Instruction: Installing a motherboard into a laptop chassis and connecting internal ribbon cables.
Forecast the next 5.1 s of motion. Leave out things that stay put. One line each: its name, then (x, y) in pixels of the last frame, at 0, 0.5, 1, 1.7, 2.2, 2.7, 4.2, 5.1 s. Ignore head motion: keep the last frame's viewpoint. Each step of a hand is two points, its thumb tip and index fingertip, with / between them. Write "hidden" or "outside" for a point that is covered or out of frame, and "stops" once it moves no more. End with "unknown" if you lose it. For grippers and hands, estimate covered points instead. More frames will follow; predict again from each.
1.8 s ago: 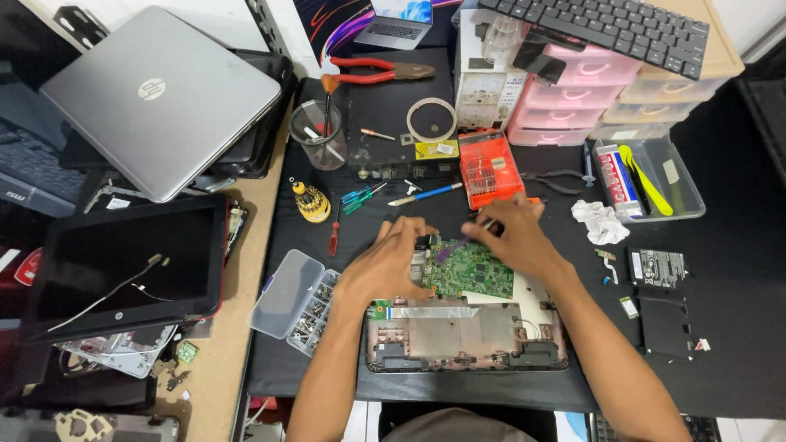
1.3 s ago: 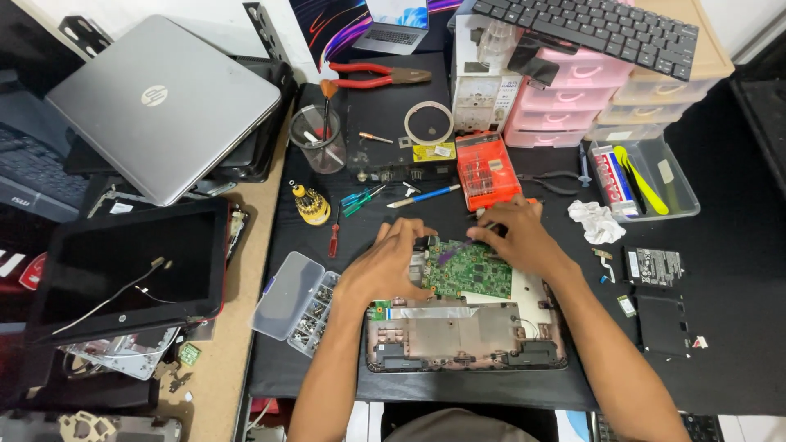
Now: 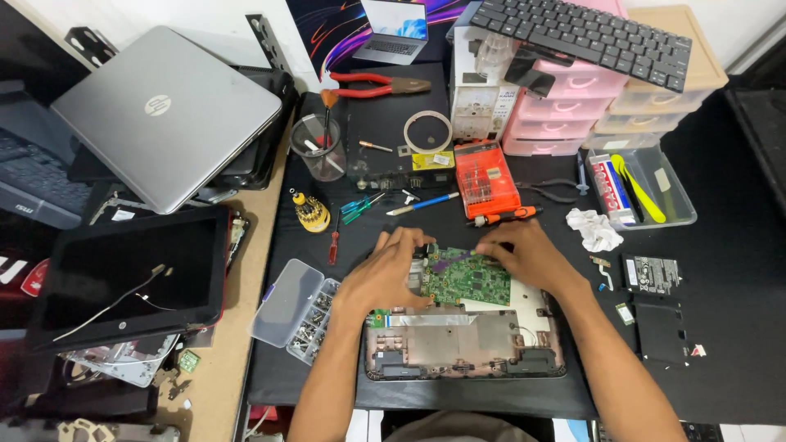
purple toothbrush: (467, 257) (466, 256) (459, 249) (472, 244) (458, 250) (472, 246) (456, 289) (474, 259)
right hand: (476, 247)/(474, 250) (470, 248)/(477, 249) (463, 239)/(469, 245) (483, 235)/(488, 239) (465, 242)/(476, 247) (482, 240)/(488, 243) (443, 284)/(451, 284) (481, 261)/(465, 262)

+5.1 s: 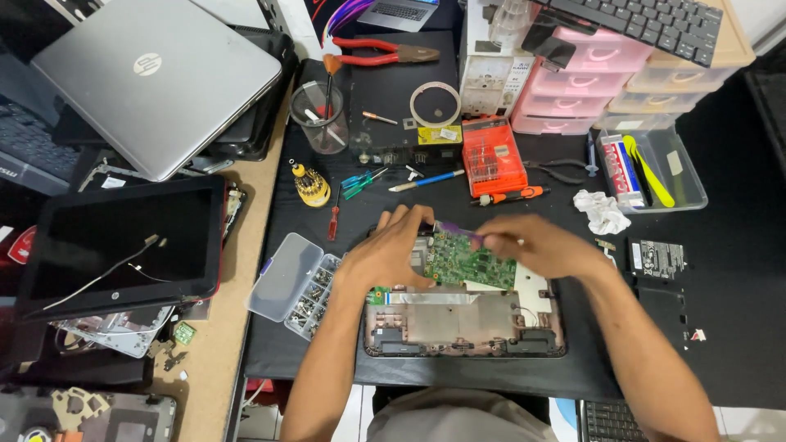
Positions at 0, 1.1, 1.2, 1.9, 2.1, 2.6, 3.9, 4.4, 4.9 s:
purple toothbrush: (478, 237) (467, 267) (466, 257) (483, 260) (483, 267) (483, 261) (463, 230) (448, 248) (456, 238)
right hand: (486, 239)/(468, 240) (469, 256)/(469, 262) (475, 244)/(475, 248) (488, 247)/(486, 249) (490, 257)/(489, 260) (493, 248)/(492, 255) (475, 220)/(473, 223) (453, 238)/(457, 245) (462, 228)/(466, 228)

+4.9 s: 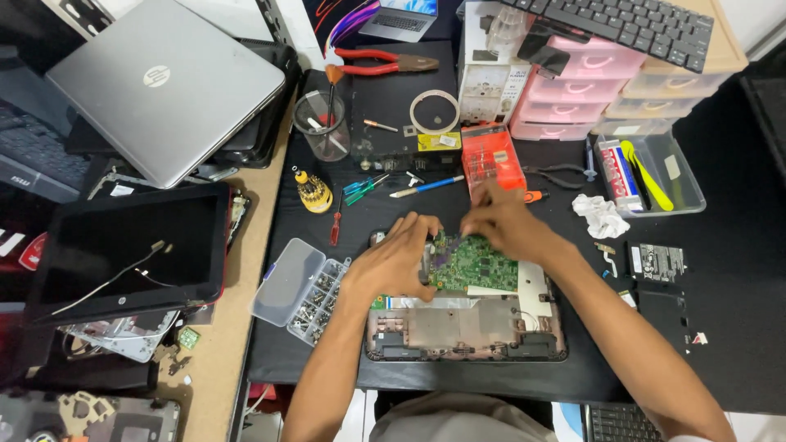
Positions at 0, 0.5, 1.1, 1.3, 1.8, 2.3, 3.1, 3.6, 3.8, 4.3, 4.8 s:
purple toothbrush: (457, 243) (472, 217) (466, 233) (474, 226) (476, 228) (466, 249) (470, 234) (470, 229) (476, 228) (482, 215) (471, 222)
right hand: (463, 232)/(467, 233) (478, 210)/(481, 210) (474, 225)/(473, 227) (484, 216)/(480, 216) (492, 222)/(483, 221) (473, 263)/(470, 258) (486, 238)/(477, 235) (486, 232)/(474, 229) (493, 228)/(481, 225) (499, 205)/(486, 205) (486, 216)/(473, 218)

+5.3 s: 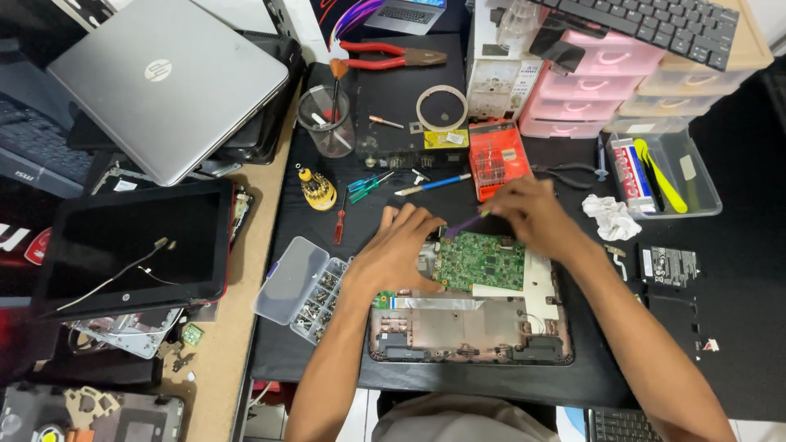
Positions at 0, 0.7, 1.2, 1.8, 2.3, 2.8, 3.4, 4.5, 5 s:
purple toothbrush: (478, 219) (478, 229) (464, 235) (470, 245) (478, 226) (473, 242) (463, 257) (488, 246) (491, 246)
left hand: (437, 293)/(439, 225) (439, 295)/(440, 226) (438, 297)/(438, 226) (438, 297)/(440, 227) (441, 296)/(442, 226) (438, 297)/(440, 229) (442, 297)/(448, 241) stops
right hand: (495, 212)/(487, 217) (496, 220)/(482, 225) (495, 229)/(473, 230) (497, 240)/(477, 244) (504, 219)/(485, 221) (500, 233)/(480, 239) (496, 252)/(468, 253) (517, 235)/(492, 240) (520, 233)/(496, 238)

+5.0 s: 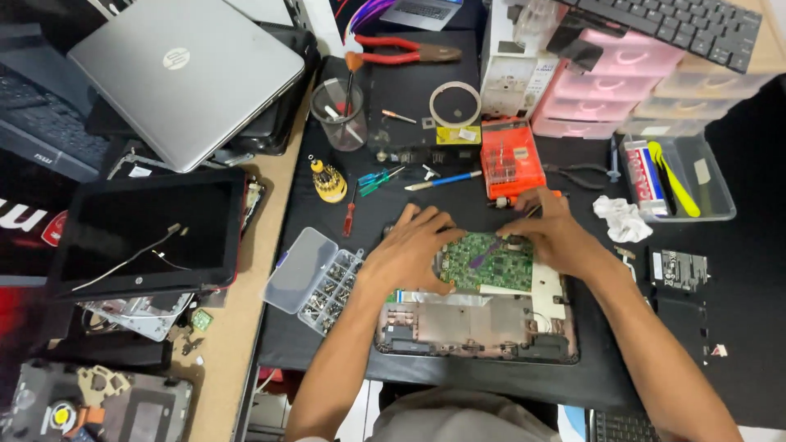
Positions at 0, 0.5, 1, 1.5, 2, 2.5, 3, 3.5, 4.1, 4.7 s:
purple toothbrush: (499, 242) (508, 250) (502, 240) (497, 228) (493, 223) (486, 221) (497, 201) (490, 219) (482, 229) (483, 226)
left hand: (453, 292)/(458, 237) (450, 292)/(457, 236) (451, 290)/(458, 237) (450, 291)/(457, 237) (451, 289)/(456, 229) (450, 292)/(461, 208) (448, 291)/(459, 213) (447, 290)/(452, 228) stops
right hand: (528, 230)/(504, 234) (540, 243)/(513, 247) (532, 232)/(506, 233) (520, 215)/(501, 218) (521, 214)/(503, 217) (512, 215)/(490, 217) (521, 197)/(506, 194) (507, 213)/(492, 216) (506, 218)/(487, 226) (508, 223)/(489, 228)

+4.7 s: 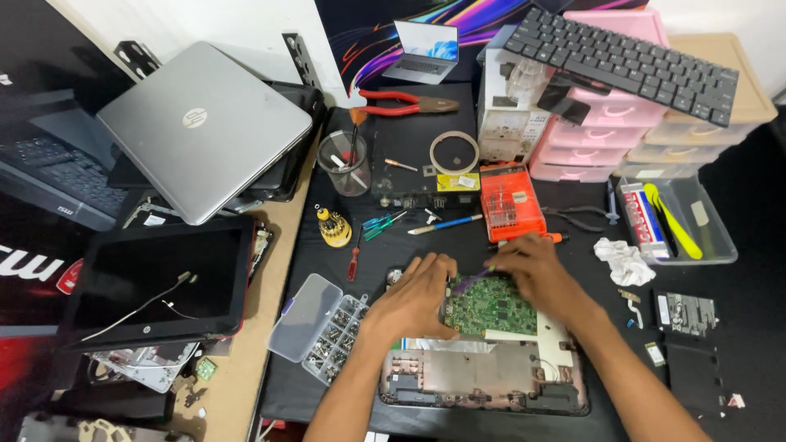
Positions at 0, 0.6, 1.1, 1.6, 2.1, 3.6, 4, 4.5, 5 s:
purple toothbrush: (486, 271) (491, 269) (477, 278) (475, 282) (480, 273) (472, 289) (476, 290) (488, 297) (495, 301)
right hand: (510, 268)/(492, 273) (508, 264)/(495, 270) (499, 268)/(481, 276) (496, 270)/(482, 280) (496, 267)/(484, 271) (493, 281)/(482, 289) (499, 280)/(489, 289) (510, 294)/(499, 298) (523, 298)/(504, 306)

